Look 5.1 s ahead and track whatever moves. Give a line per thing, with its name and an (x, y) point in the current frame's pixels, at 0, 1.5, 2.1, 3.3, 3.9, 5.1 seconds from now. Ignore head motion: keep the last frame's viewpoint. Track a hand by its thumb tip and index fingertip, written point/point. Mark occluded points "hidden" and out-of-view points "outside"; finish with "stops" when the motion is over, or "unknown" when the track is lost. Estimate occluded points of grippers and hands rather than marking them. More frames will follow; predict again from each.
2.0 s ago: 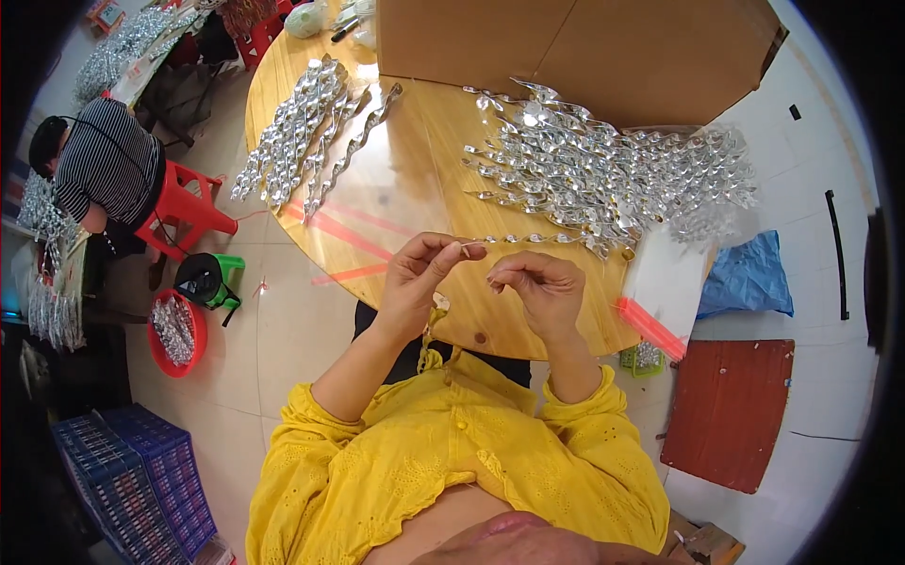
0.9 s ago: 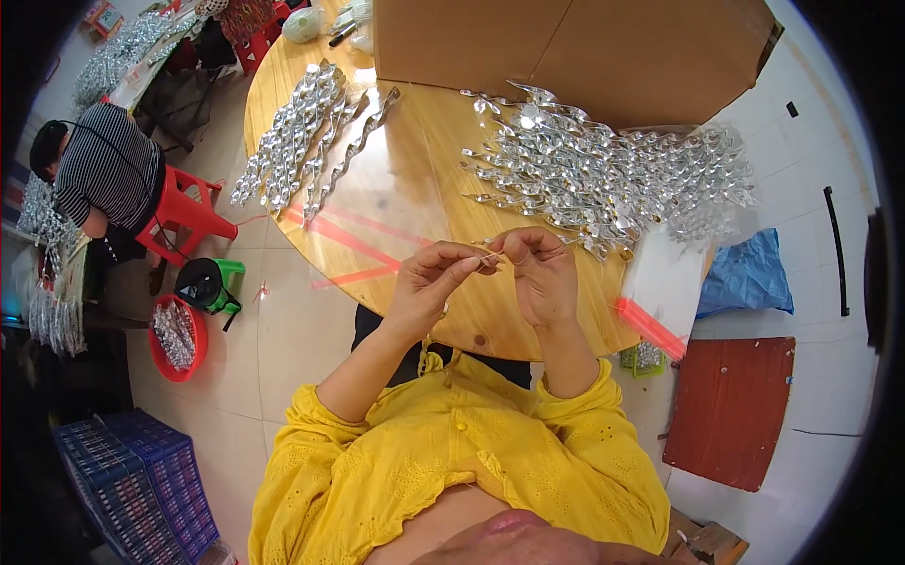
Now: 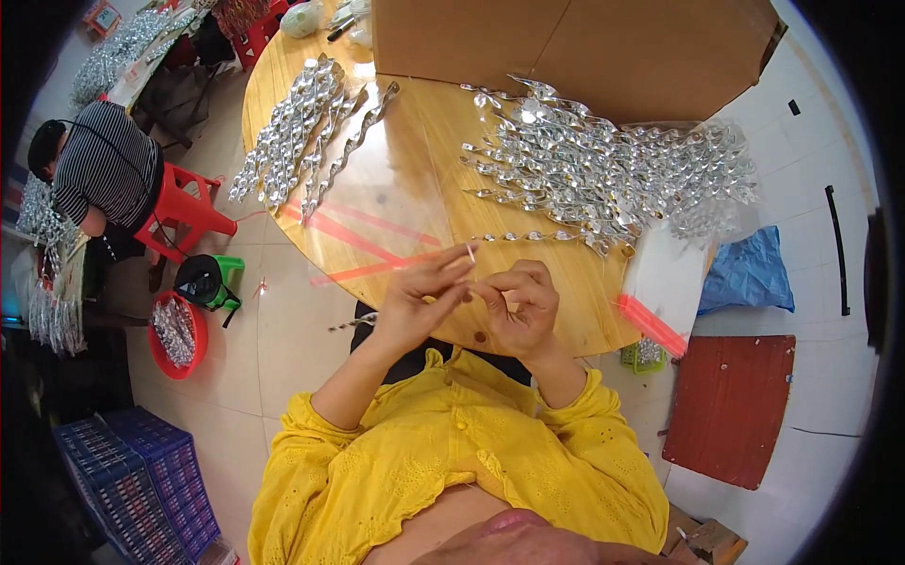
silver spiral rod: (376, 318) (420, 346) (383, 363) (299, 149) hidden hidden
thin clear string: (471, 263) (473, 288) hidden hidden hidden hidden
left hand: (462, 284)/(472, 260) (429, 279)/(434, 292) (372, 273)/(377, 274) (313, 141)/(312, 120) (346, 154)/(339, 126) (436, 367)/(442, 357)
right hand: (480, 286)/(503, 288) (522, 256)/(520, 252) (511, 242)/(519, 241) (417, 241)/(415, 231) (397, 266)/(394, 256) (382, 275)/(393, 275)

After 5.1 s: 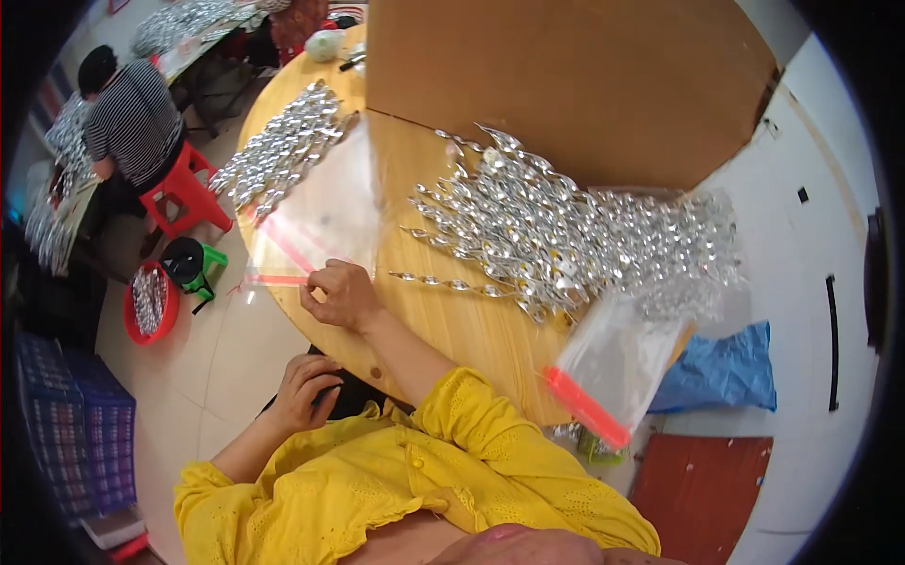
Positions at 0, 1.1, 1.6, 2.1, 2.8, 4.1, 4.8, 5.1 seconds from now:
left hand: (336, 392)/(340, 383) (343, 400)/(354, 373) (345, 404)/(355, 380) (343, 404)/(354, 378) (350, 429)/(369, 419) outside (340, 366)/(359, 364) (371, 313)/(390, 288)
right hand: (310, 291)/(320, 294) (406, 268)/(415, 250) (564, 377)/(572, 361) (608, 337)/(603, 341) (595, 335)/(604, 329) (581, 336)/(583, 330) (541, 340)/(546, 336) (588, 325)/(583, 320)

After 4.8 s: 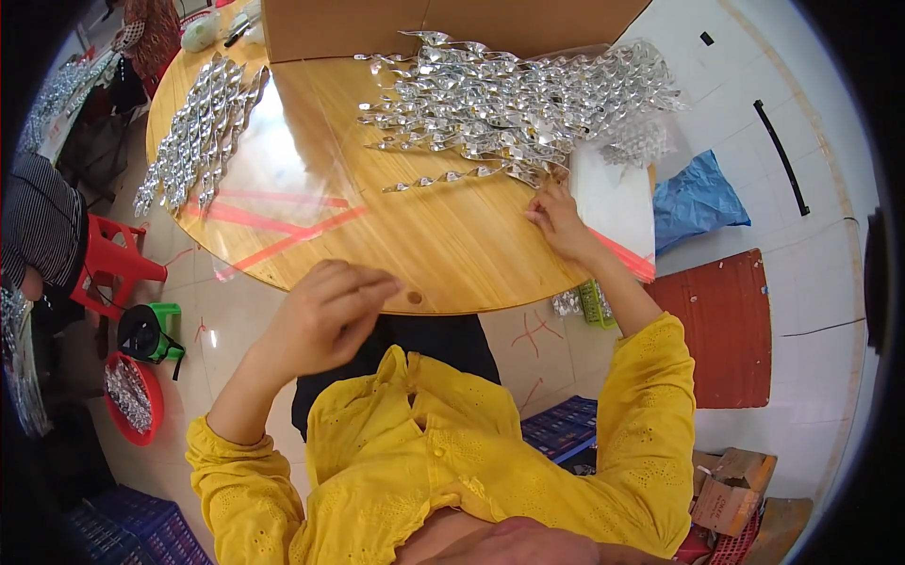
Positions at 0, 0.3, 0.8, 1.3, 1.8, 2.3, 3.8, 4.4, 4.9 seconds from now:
silver spiral rod: (457, 175) (457, 175) (466, 195) (465, 233) (453, 285) (353, 389) (360, 362) (363, 367) (357, 374)
thin clear string: hidden hidden hidden hidden hidden (375, 319) (387, 301) (391, 309) (385, 309)
left hand: (377, 311)/(401, 293) (375, 245)/(385, 207) (437, 222)/(448, 199) (436, 259)/(442, 241) (369, 335)/(372, 353) (368, 362)/(382, 350) (376, 320)/(395, 311) (387, 332)/(404, 316) (364, 307)/(379, 304)
right hand: (534, 215)/(537, 209) (592, 166)/(584, 165) (538, 213)/(545, 201) (554, 179)/(553, 181) (564, 214)/(559, 212) (394, 315)/(394, 312) (402, 311)/(405, 304) (407, 323)/(424, 258) (404, 331)/(406, 272)

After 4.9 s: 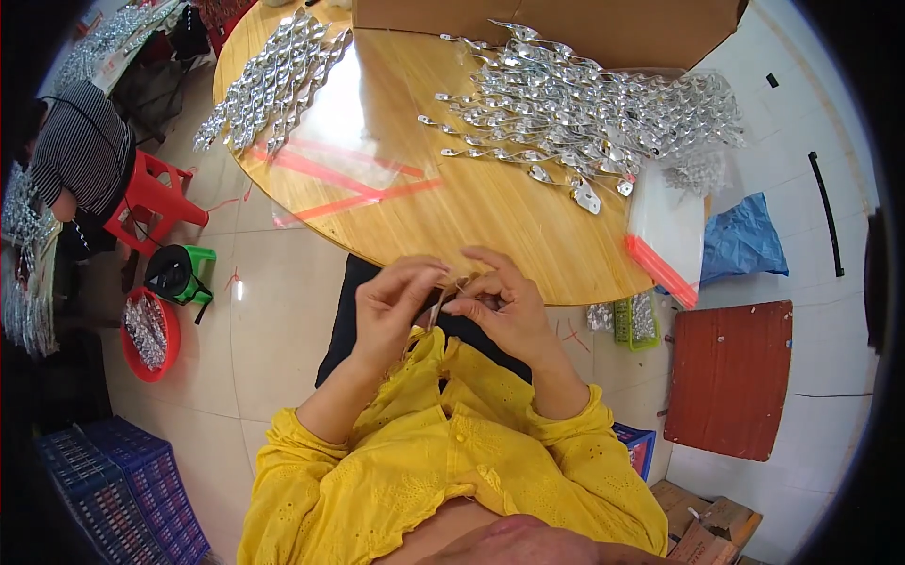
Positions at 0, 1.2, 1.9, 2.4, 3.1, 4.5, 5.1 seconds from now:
silver spiral rod: (410, 343) (396, 358) (397, 359) (413, 340) (421, 334) (406, 349) (422, 336)
thin clear string: (447, 284) (512, 235) (518, 232) (523, 230) (502, 255) (486, 293) (529, 259)
left hand: (427, 279)/(442, 279) (492, 230)/(493, 227) (517, 236)/(520, 231) (490, 251)/(501, 251) (492, 265)/(501, 261) (452, 289)/(459, 307) (448, 334)/(461, 319)
right hand: (461, 310)/(474, 252) (538, 253)/(544, 239) (527, 255)/(533, 240) (563, 225)/(582, 212) (528, 279)/(531, 253) (553, 258)/(550, 250) (593, 205)/(588, 195)

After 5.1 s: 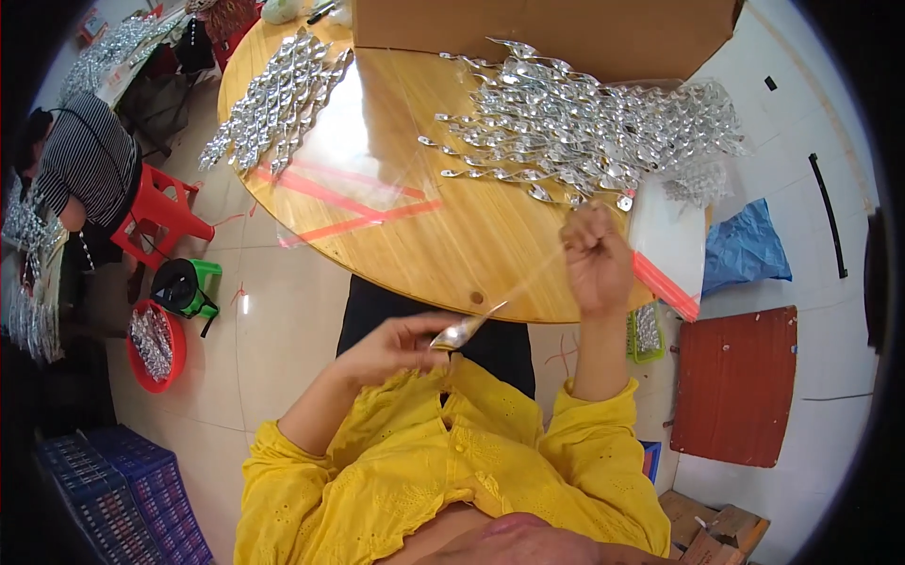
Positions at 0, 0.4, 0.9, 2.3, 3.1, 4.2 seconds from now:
silver spiral rod: (424, 353) (298, 127) (311, 107) hidden hidden hidden
large pile of silver spiral rods: (560, 124) (560, 124) (560, 124) (560, 124) (582, 119) (576, 116)
left hand: (449, 352)/(462, 337) (283, 167)/(285, 159) (269, 91)/(262, 88) (498, 217)/(508, 202) (525, 161)/(535, 136) (544, 147)/(562, 109)
right hand: (592, 223)/(587, 213) (528, 256)/(527, 241) (510, 268)/(513, 259) (591, 224)/(591, 219) (595, 191)/(602, 182) (575, 187)/(573, 167)

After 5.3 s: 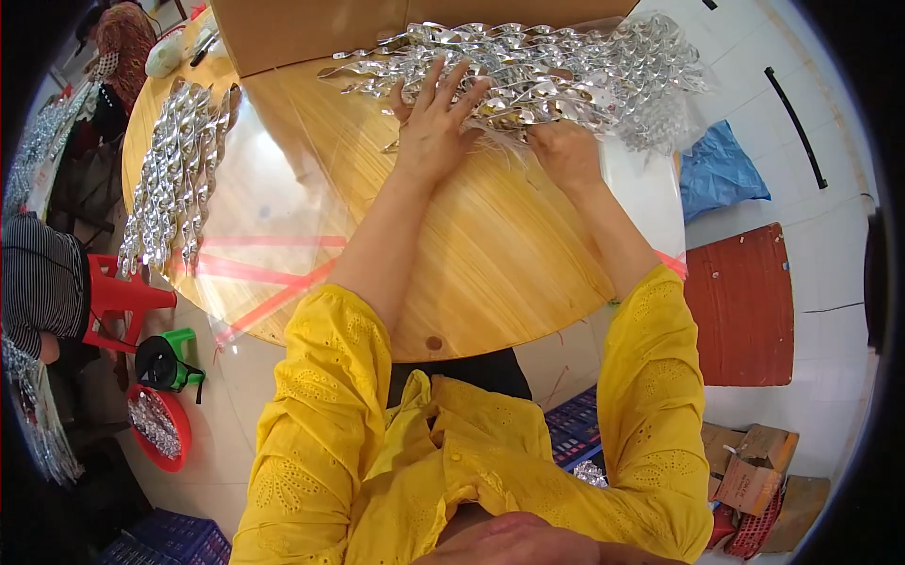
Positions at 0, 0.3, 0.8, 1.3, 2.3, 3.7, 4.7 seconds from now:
bundle of clear strings: (506, 143) (497, 142) (481, 135) (511, 156) (609, 182) (514, 234) (514, 234)
left hand: (468, 122)/(490, 86) (449, 114)/(473, 85) (459, 116)/(474, 85) (454, 112)/(474, 85) (454, 118)/(473, 91) stops
right hand: (543, 143)/(542, 144) (531, 146)/(526, 137) (490, 146)/(500, 143) (540, 178)/(542, 172) (663, 187)/(658, 188) (598, 193)/(594, 192) (552, 276)/(551, 252)

